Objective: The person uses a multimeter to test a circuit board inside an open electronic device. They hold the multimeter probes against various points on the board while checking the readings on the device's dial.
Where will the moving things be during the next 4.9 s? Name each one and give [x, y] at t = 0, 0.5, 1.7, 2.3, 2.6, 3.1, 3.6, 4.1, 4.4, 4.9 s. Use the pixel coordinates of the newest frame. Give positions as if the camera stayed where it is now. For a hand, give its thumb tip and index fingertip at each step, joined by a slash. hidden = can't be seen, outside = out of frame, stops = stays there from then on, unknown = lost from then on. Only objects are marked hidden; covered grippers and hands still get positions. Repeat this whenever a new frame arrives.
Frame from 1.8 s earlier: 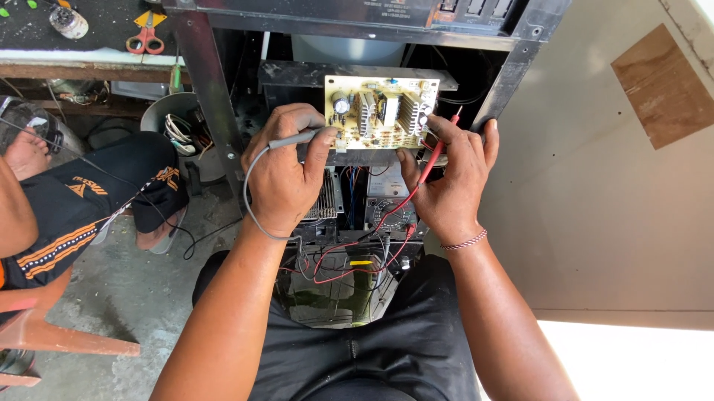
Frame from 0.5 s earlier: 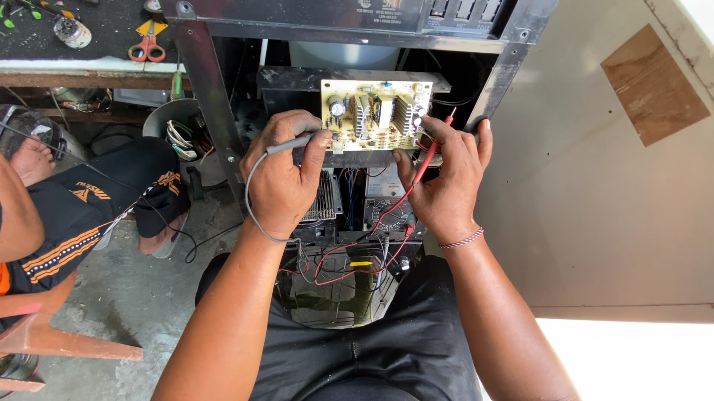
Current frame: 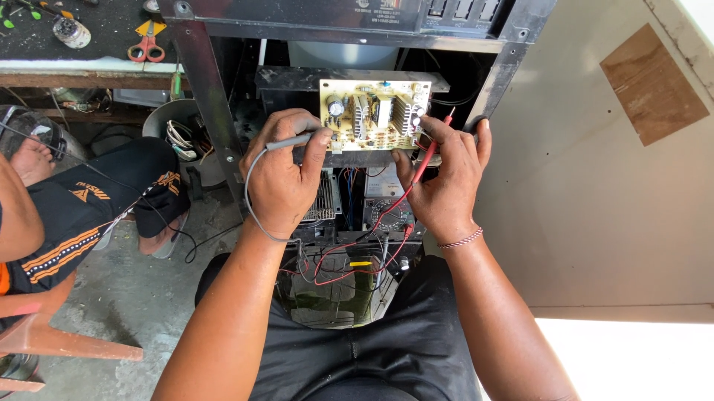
right hand: [393, 152]/[421, 124] [393, 152]/[421, 123] [399, 155]/[427, 122] [395, 158]/[422, 124] [394, 157]/[422, 124] [401, 164]/[426, 129] [400, 161]/[429, 127] [406, 142]/[432, 111] [415, 139]/[432, 111] [423, 143]/[432, 116]

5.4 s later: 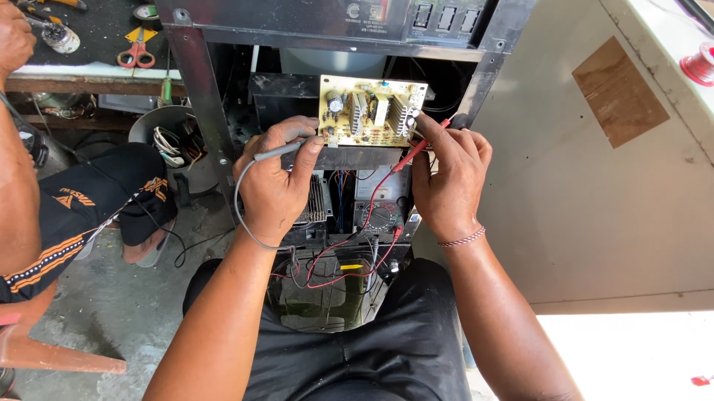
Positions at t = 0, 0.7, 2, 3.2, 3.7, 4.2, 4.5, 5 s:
gray multimeter probe: [280, 150] [281, 151] [297, 157] [317, 153] stops
red multimeter probe: [421, 146] [421, 145] [463, 185] [399, 173] [399, 167] [399, 163] stops
left hand: [319, 134]/[313, 132] [317, 136]/[312, 131] [329, 138]/[320, 130] [345, 139]/[337, 128] [350, 142]/[338, 133] stops
right hand: [421, 149]/[417, 121] [422, 147]/[416, 123] [445, 173]/[440, 147] [391, 175]/[395, 159] [390, 171]/[394, 155] [389, 168]/[391, 149] stops

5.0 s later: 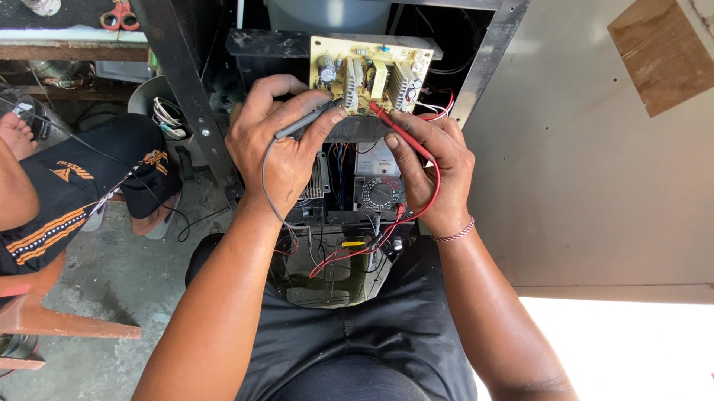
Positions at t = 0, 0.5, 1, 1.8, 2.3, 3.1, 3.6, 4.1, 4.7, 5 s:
gray multimeter probe: [306, 119] [307, 118] [307, 119] [309, 118] [309, 118] [305, 121] [303, 119] [305, 118] [291, 119] [292, 120]
red multimeter probe: [399, 130] [398, 129] [398, 129] [400, 130] [400, 130] [426, 139] [442, 151] [447, 79] [449, 66] [437, 63]
left hand: [342, 107]/[331, 99] [343, 107]/[331, 99] [342, 107]/[331, 97] [344, 107]/[333, 98] [345, 108]/[333, 98] [339, 109]/[328, 99] [337, 109]/[328, 98] [337, 107]/[328, 97] [322, 107]/[317, 98] [323, 107]/[315, 100]
right hand: [389, 137]/[392, 116] [389, 136]/[390, 115] [388, 136]/[391, 116] [391, 135]/[392, 116] [391, 136]/[393, 116] [414, 139]/[401, 127] [429, 149]/[423, 146] [388, 119]/[430, 53] [389, 107]/[428, 44] [390, 107]/[422, 37]

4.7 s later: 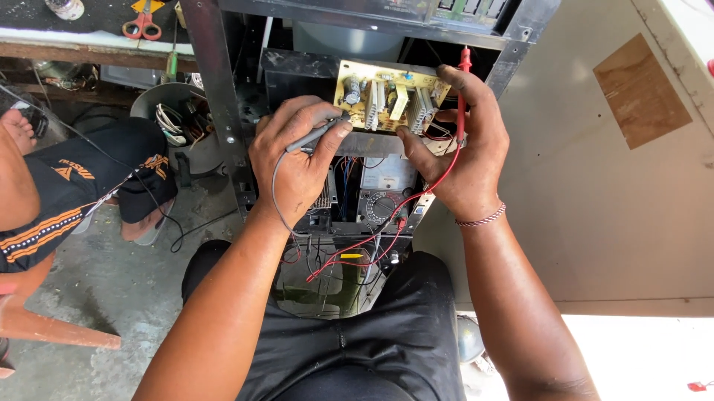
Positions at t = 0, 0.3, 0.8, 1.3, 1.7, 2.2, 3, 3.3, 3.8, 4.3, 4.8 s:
red multimeter probe: [462, 95] [451, 92] [453, 96] [449, 98] [449, 97] [483, 153] [520, 113] [479, 135] [457, 119] [462, 122] [459, 129]
right hand: [405, 127]/[445, 75] [405, 127]/[440, 69] [401, 127]/[442, 73] [402, 129]/[437, 75] [413, 131]/[437, 79] [455, 145]/[462, 143] [474, 109]/[524, 89] [438, 132]/[467, 120] [424, 122]/[441, 108] [429, 122]/[446, 111] [430, 130]/[441, 119]

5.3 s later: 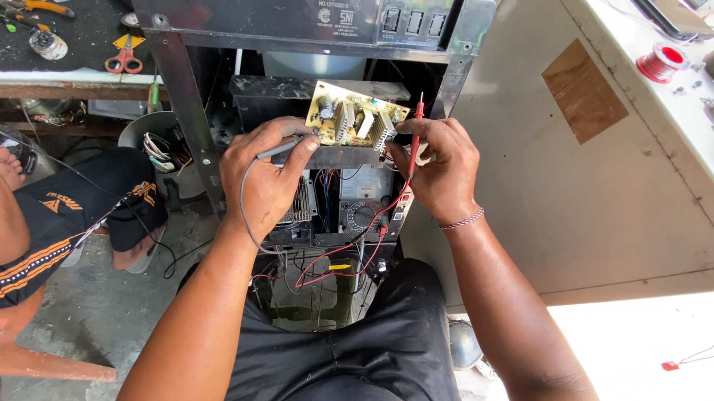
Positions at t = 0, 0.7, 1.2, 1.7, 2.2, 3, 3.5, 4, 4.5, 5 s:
yellow circuit board: [356, 117] [353, 112] [350, 116] [350, 114] [343, 114] [338, 113] stops
gray multimeter probe: [283, 146] [278, 148] [277, 148] [277, 146] [271, 147] [270, 142] [263, 143] [261, 144] [266, 148] [265, 152]
red multimeter probe: [416, 137] [421, 122] [416, 124] [414, 126] [408, 127] [402, 126] [399, 124] [428, 161] [414, 188] [413, 172]
left hand: [316, 133]/[309, 128] [315, 134]/[309, 129] [313, 136]/[308, 130] [312, 132]/[308, 123] [305, 134]/[304, 126] [297, 132]/[298, 120] stops
right hand: [388, 140]/[400, 129] [391, 123]/[403, 115] [390, 126]/[400, 115] [388, 126]/[398, 117] [383, 127]/[392, 116] [375, 129]/[386, 114] [371, 128]/[383, 112] [409, 149]/[414, 139] [403, 182]/[395, 168] [384, 166]/[394, 152]

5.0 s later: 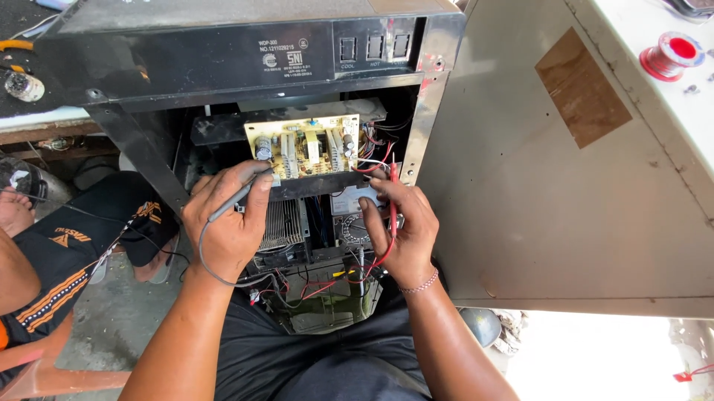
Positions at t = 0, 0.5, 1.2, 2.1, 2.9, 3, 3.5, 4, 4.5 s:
red multimeter probe: [393, 200] [382, 184] [387, 179] stops
right hand: [361, 197]/[370, 183] [352, 183]/[364, 173] [359, 177]/[367, 175] [357, 174]/[375, 177] stops

